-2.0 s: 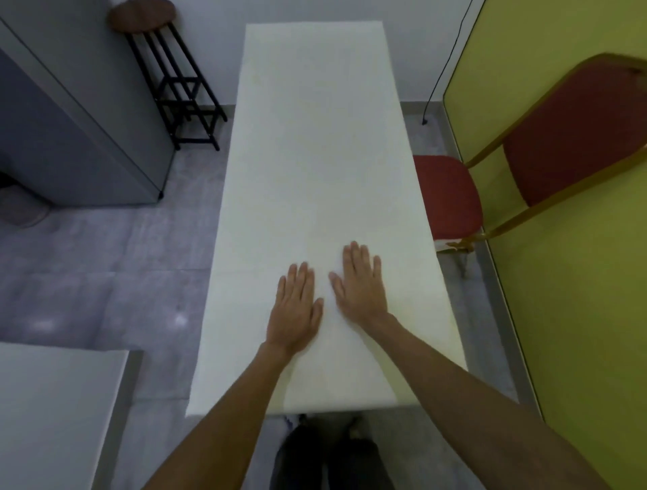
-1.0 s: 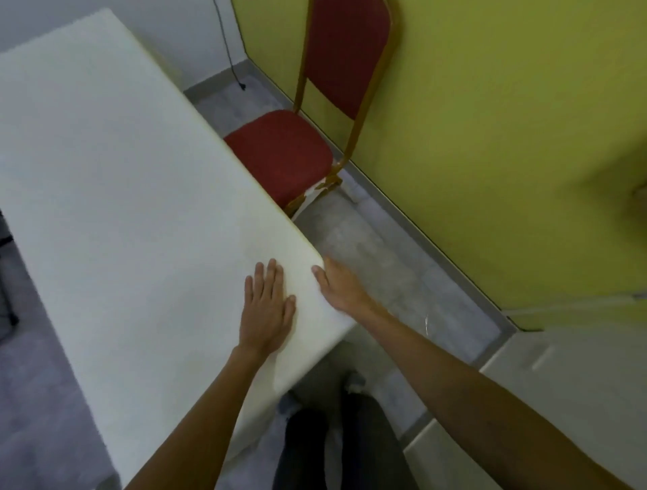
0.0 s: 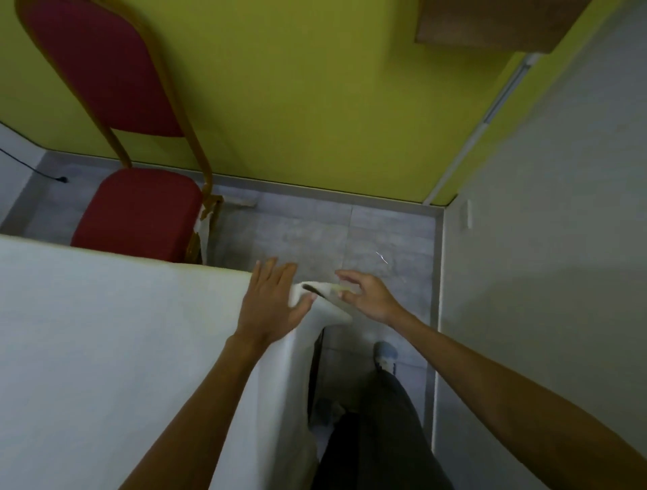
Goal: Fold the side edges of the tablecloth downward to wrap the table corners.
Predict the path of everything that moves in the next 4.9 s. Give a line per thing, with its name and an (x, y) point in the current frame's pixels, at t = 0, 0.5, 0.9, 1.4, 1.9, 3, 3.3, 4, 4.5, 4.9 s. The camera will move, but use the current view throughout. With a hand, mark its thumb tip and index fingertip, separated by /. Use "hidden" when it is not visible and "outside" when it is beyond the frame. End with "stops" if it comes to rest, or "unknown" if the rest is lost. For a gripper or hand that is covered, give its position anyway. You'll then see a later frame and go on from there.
cream-white tablecloth: (131, 359) (146, 357) (149, 352) (149, 347) (160, 344) (171, 346) (173, 347) (167, 341) (173, 337) (178, 336)
left hand: (310, 292)/(294, 271) (307, 292)/(301, 287) (307, 288)/(300, 289) (307, 291)/(300, 287) (307, 291)/(302, 285) (309, 293)/(312, 291) (314, 291)/(304, 285) (311, 286)/(279, 257) stops
right hand: (337, 294)/(336, 274) (319, 273)/(313, 275) (325, 282)/(319, 282) (345, 278)/(333, 269) (354, 278)/(341, 275) (354, 338)/(354, 333) (313, 360)/(317, 362) (309, 271)/(307, 273) (325, 271)/(313, 277) (316, 296)/(309, 306)

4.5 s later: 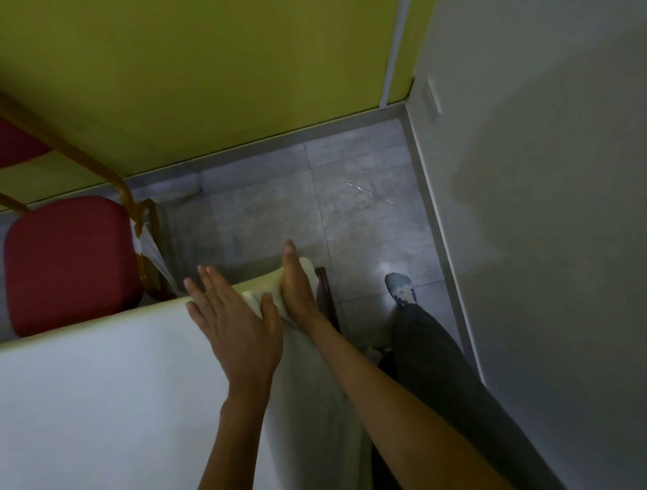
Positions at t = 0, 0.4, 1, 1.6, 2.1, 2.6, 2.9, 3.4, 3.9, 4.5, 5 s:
cream-white tablecloth: (142, 404) (155, 391) (129, 405) outside outside outside outside outside (118, 481) (132, 474) (182, 449)
left hand: (264, 289)/(210, 266) (264, 290)/(210, 268) (264, 295)/(207, 271) (223, 289)/(173, 298) (224, 469)/outside outside outside outside outside outside (427, 456)/(417, 463)
right hand: (284, 249)/(276, 259) (292, 276)/(294, 285) (238, 280)/(256, 276) (191, 274)/(223, 283) (201, 407)/(162, 375) (174, 471)/(143, 419) outside outside outside outside outside

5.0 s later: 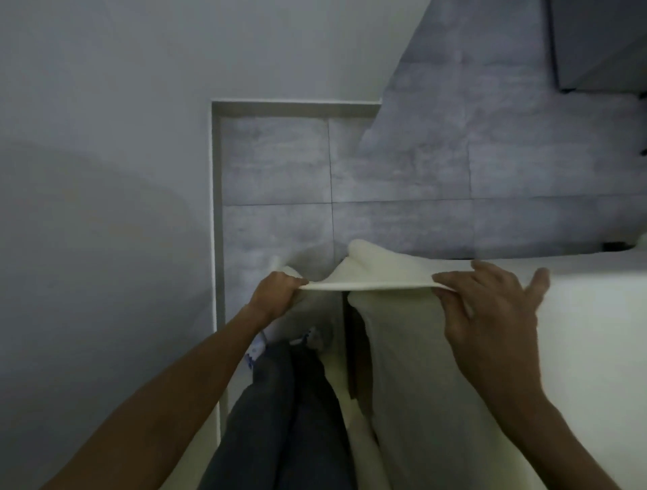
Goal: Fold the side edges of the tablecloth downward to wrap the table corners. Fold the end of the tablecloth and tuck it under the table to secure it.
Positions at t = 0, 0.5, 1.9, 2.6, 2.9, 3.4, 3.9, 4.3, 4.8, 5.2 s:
cream-white tablecloth: (556, 369) (598, 383) (595, 337) (598, 355) (587, 348) (630, 376) outside stops
left hand: (293, 293)/(304, 284) (307, 371)/(314, 352) (393, 288)/(395, 281) (413, 270)/(405, 253) (395, 274)/(384, 260) (521, 298)/(454, 245) (601, 439)/(518, 413) (532, 364)/(554, 313) (573, 360)/(623, 349) (620, 328)/outside
right hand: (445, 291)/(440, 283) (458, 298)/(438, 307) (454, 306)/(440, 271) (458, 308)/(457, 255) (452, 305)/(471, 251) (560, 334)/(572, 297) (538, 441)/(544, 406) (579, 408)/(571, 415) (582, 418)/(524, 427) (589, 400)/(555, 427)

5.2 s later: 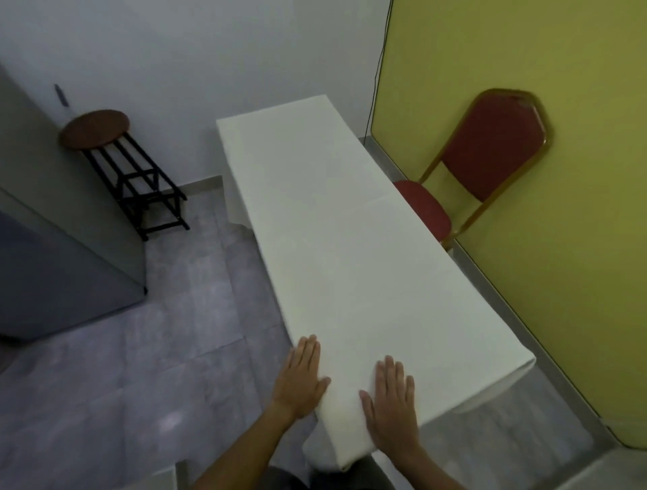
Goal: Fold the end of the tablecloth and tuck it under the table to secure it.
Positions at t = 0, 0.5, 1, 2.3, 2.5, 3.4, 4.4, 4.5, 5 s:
left hand: (329, 379)/(313, 347) (328, 337)/(344, 315) (282, 243)/(300, 223) (245, 145)/(256, 135) (270, 160)/(283, 153) (352, 159)/(365, 153) (317, 110)/(325, 105) (310, 111)/(317, 103) (243, 114)/(253, 108)
right hand: (366, 386)/(384, 373) (341, 342)/(360, 339) (329, 336)/(364, 336) (286, 233)/(309, 246) (288, 205)/(308, 212) (382, 196)/(404, 199) (348, 158)/(368, 160) (343, 152)/(364, 157) (258, 126)/(276, 126)

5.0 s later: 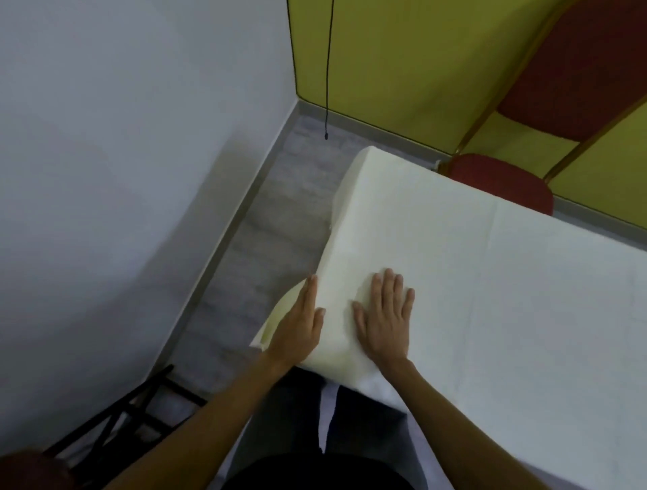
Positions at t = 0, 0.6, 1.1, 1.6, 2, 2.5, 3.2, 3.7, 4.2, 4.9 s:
cream-white tablecloth: (500, 313) (500, 313) (500, 313) (459, 295) (435, 275) (416, 277) (418, 284) (452, 285) (432, 282) (438, 281)
left hand: (321, 309)/(310, 277) (311, 340)/(295, 311) (323, 365)/(309, 323) (279, 362)/(282, 339) (278, 349)/(280, 334) (226, 331)/(233, 326) (216, 334)/(218, 306) (253, 347)/(261, 326) (173, 335)/(190, 314) (243, 337)/(254, 322)
right hand: (359, 304)/(382, 278) (358, 305)/(380, 279) (331, 356)/(345, 324) (273, 376)/(275, 342) (280, 349)/(287, 348) (284, 340)/(282, 336) (273, 337)/(279, 332) (278, 336)/(275, 332) stops

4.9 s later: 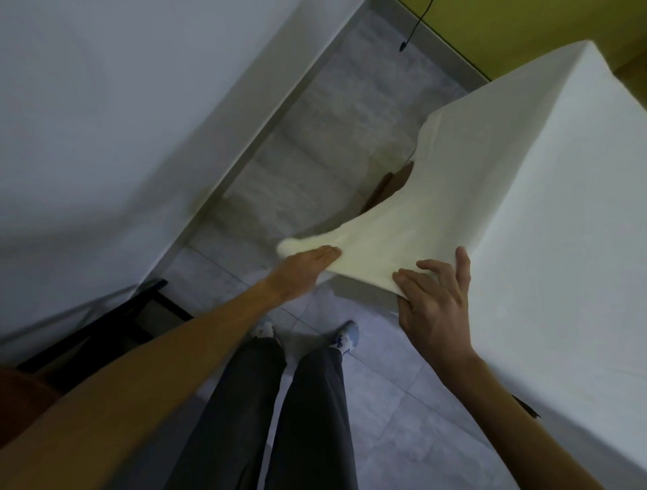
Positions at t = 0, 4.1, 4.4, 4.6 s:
cream-white tablecloth: (546, 253) (548, 241) (532, 233) (535, 233)
right hand: (405, 283)/(403, 274) (404, 294)/(409, 290) stops

